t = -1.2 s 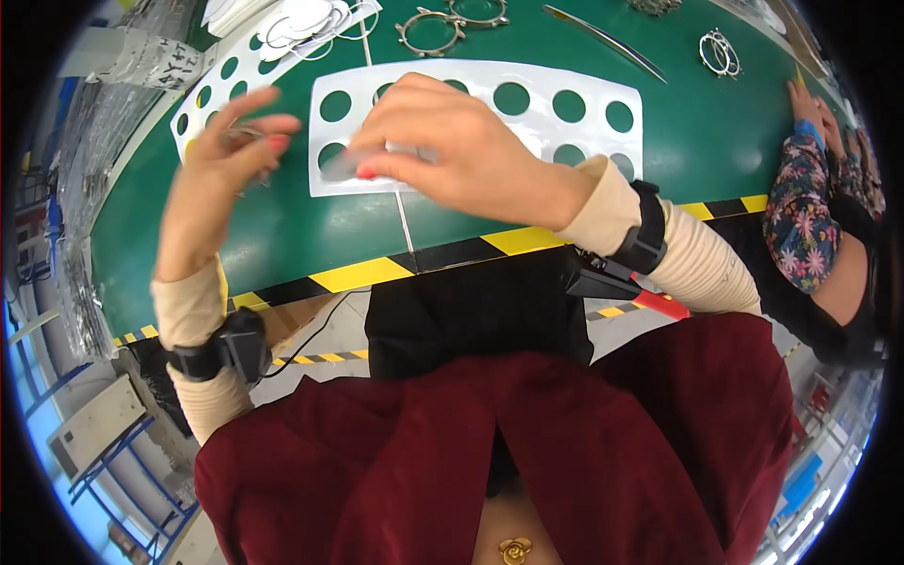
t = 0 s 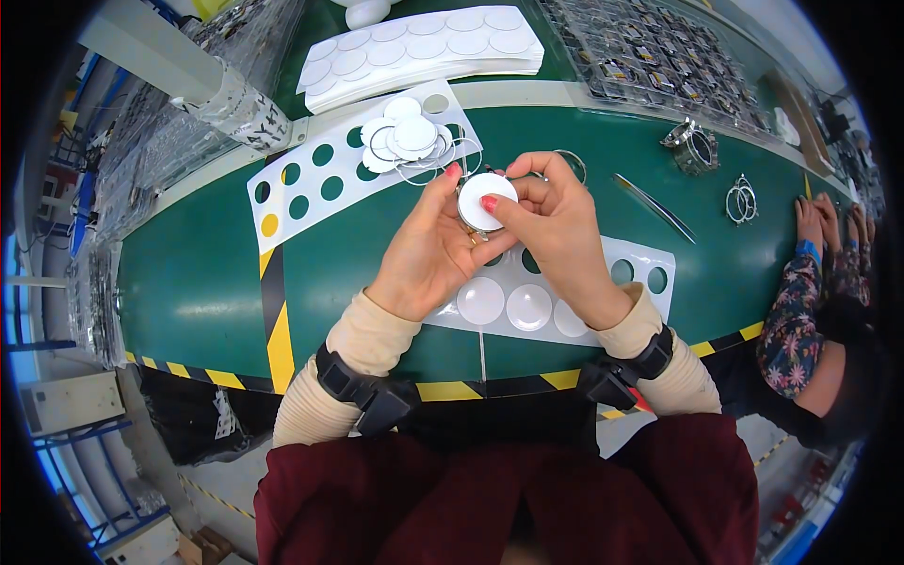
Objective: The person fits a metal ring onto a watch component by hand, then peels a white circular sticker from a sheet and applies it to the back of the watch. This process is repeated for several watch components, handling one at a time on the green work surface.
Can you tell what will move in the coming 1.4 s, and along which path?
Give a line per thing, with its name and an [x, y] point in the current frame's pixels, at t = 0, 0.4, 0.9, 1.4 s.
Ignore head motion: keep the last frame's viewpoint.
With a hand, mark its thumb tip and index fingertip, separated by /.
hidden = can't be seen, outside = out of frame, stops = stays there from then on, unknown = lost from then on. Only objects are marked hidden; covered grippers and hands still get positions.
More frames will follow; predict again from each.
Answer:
left hand: [450, 168]/[486, 173] [451, 166]/[489, 175] [465, 176]/[505, 183] [450, 170]/[491, 178]
right hand: [492, 199]/[505, 177] [491, 203]/[506, 184] [478, 204]/[477, 183] [485, 225]/[475, 179]

